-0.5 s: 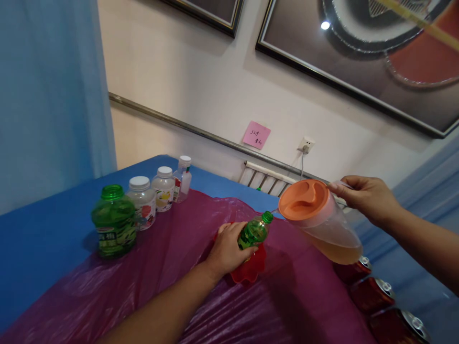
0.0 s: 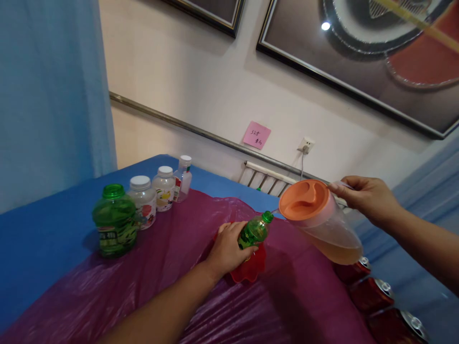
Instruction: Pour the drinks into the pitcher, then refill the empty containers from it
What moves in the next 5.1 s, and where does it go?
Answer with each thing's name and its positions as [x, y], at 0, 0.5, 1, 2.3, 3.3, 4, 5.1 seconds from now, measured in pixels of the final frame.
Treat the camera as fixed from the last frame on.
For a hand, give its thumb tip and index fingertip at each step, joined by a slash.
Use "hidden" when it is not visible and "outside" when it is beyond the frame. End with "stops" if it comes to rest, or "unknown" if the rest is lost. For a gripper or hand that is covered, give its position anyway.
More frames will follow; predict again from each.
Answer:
clear pitcher with orange lid: [321, 221] [322, 221] [322, 221] [322, 221] [321, 221] [320, 221] [309, 229]
right hand: [326, 186]/[335, 196] [327, 186]/[336, 197] [328, 187]/[337, 197] [327, 187]/[336, 198] [326, 186]/[335, 197] [325, 188]/[336, 199] [328, 196]/[338, 214]

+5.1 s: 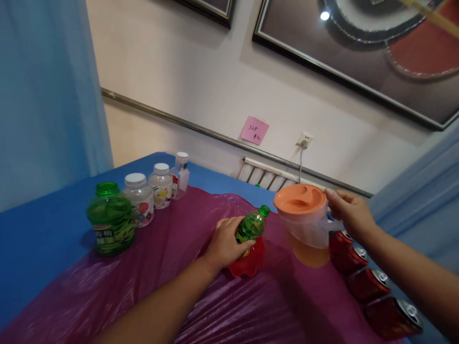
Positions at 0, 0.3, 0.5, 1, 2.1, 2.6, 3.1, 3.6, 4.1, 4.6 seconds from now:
clear pitcher with orange lid: [306, 224] [297, 225] [292, 227] stops
green plastic bottle: [250, 228] [247, 225] [243, 223] [241, 220] [262, 238] [331, 265] [332, 219] [316, 212] [325, 218] [325, 218]
left hand: [252, 243]/[249, 221] [248, 237]/[242, 216] [246, 233]/[238, 213] [246, 225]/[235, 211] [257, 248]/[256, 222] [250, 239]/[248, 215] [245, 228]/[243, 213] [242, 227]/[239, 217] [245, 228]/[244, 217] [244, 228]/[249, 219]
right hand: [324, 190]/[334, 208] [325, 210]/[325, 225] [321, 220]/[319, 233] [319, 233]/[323, 233] [259, 252]/[272, 223] [326, 270]/[340, 254] [330, 213]/[339, 217] [318, 208]/[324, 209] [327, 223]/[336, 224] [248, 343]/[239, 321]

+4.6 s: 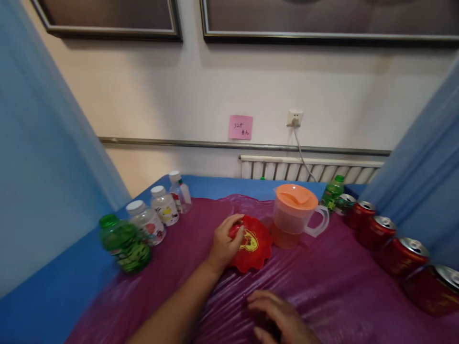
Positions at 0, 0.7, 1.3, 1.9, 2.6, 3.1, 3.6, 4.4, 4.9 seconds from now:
green plastic bottle: [126, 245] [126, 245] [126, 245] [126, 245] [126, 245] [153, 231] [179, 218] [233, 218] [239, 219]
left hand: [240, 227]/[243, 217] [235, 213]/[235, 206] [221, 205]/[219, 199] [217, 201]/[215, 197] [144, 243]/[91, 235] unknown
right hand: [259, 331]/[246, 313] outside/[219, 321] outside/[184, 317] outside/[183, 317] outside/[176, 317] outside/[187, 342] [280, 310]/[276, 317] [320, 280]/[317, 280] unknown

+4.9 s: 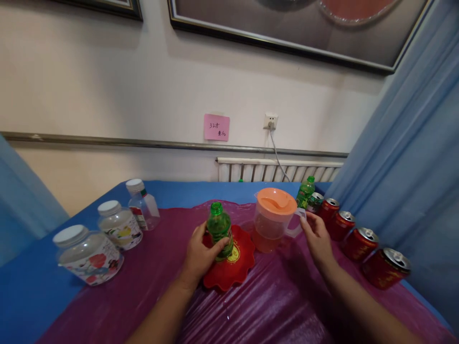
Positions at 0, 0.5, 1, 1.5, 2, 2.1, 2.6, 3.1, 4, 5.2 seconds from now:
clear pitcher with orange lid: [273, 220] [271, 220] [284, 205] [285, 211] [282, 209] [282, 209] [284, 208] stops
green plastic bottle: [220, 231] [222, 235] [223, 238] [227, 238] [229, 239] stops
left hand: [226, 237]/[216, 224] [228, 241]/[221, 227] [231, 244]/[224, 228] [233, 249]/[226, 227] [235, 253]/[230, 229] [235, 253]/[230, 229] [235, 255]/[231, 231] [236, 257]/[231, 233] stops

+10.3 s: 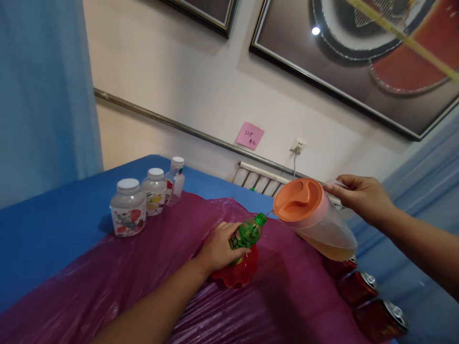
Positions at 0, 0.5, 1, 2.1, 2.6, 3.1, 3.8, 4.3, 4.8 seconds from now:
clear pitcher with orange lid: [316, 218] [316, 218] [315, 219] [314, 218] [314, 219] [314, 220] [299, 226] [284, 226] [284, 226]
left hand: [248, 253]/[247, 230] [248, 253]/[246, 230] [248, 253]/[247, 231] [249, 254]/[247, 229] [248, 253]/[247, 231] [248, 253]/[247, 231] [249, 253]/[247, 230] [245, 240]/[241, 223] [245, 238]/[236, 222]
right hand: [321, 186]/[336, 198] [322, 185]/[336, 197] [322, 186]/[335, 198] [319, 186]/[333, 197] [319, 187]/[333, 198] [319, 186]/[334, 199] [317, 199]/[327, 213] [311, 217]/[310, 233] [314, 229]/[314, 231]

